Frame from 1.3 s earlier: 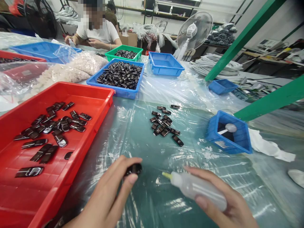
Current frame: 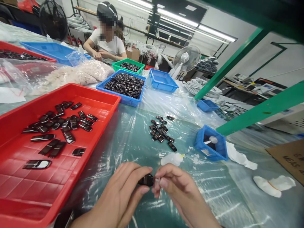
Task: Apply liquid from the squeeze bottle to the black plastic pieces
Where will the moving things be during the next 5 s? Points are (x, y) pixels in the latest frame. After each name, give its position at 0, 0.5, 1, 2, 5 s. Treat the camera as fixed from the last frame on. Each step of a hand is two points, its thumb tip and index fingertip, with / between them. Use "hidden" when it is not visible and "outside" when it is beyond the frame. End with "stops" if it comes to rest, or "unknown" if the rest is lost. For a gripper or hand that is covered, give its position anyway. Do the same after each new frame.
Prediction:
translucent squeeze bottle with yellow nozzle: (172, 160) (172, 160) (172, 160) (183, 162) hidden
glossy black plastic piece: (146, 181) (150, 186) hidden hidden hidden
left hand: (144, 186)/(153, 172) (149, 192)/(156, 177) unknown
right hand: (158, 176)/(155, 178) (158, 183)/(156, 181) (186, 173)/(188, 172) (177, 164)/(177, 155) unknown

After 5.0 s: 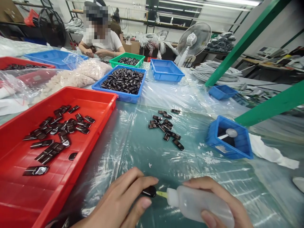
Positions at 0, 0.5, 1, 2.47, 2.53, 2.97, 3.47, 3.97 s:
translucent squeeze bottle with yellow nozzle: hidden hidden (197, 194) (180, 160) (180, 160) (180, 160) (180, 160) (182, 163)
glossy black plastic piece: (149, 191) (149, 192) (143, 179) (143, 185) (143, 185) (144, 192) hidden hidden
left hand: (150, 200)/(158, 183) (149, 197)/(157, 181) (140, 181)/(150, 168) (140, 189)/(152, 176) (141, 189)/(151, 177) (144, 200)/(157, 183) unknown

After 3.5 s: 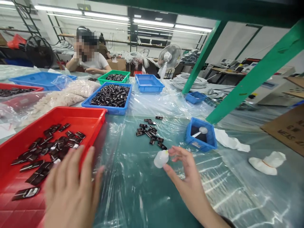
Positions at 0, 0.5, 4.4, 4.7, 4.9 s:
translucent squeeze bottle with yellow nozzle: (161, 158) (163, 161) hidden hidden (167, 174)
glossy black plastic piece: hidden hidden (131, 185) (130, 180) (126, 175)
right hand: (166, 162)/(171, 150) (161, 163)/(161, 155) unknown

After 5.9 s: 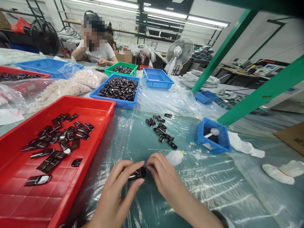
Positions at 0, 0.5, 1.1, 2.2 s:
translucent squeeze bottle with yellow nozzle: (175, 158) (175, 158) (175, 158) (183, 161)
glossy black plastic piece: (138, 174) (143, 183) (98, 152) hidden
left hand: (137, 177)/(144, 165) (141, 186)/(148, 173) (106, 164)/(98, 140) (152, 159)/(152, 172)
right hand: (151, 166)/(148, 173) (153, 173)/(150, 182) (189, 189)/(185, 185) (179, 162)/(179, 152)

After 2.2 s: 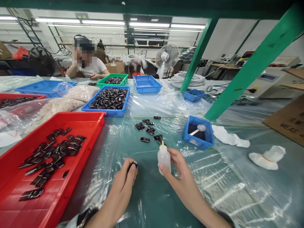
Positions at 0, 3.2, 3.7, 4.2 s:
translucent squeeze bottle with yellow nozzle: (164, 160) (163, 179) (162, 178) (161, 178)
glossy black plastic piece: (133, 165) (136, 187) stops
left hand: (135, 161)/(137, 174) (128, 188)/(137, 173) stops
right hand: (160, 161)/(162, 151) (162, 183)/(160, 173) unknown

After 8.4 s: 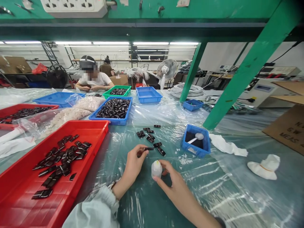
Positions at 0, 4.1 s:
glossy black plastic piece: (149, 149) (135, 185)
left hand: (148, 149)/(150, 149) (128, 185)/(138, 177)

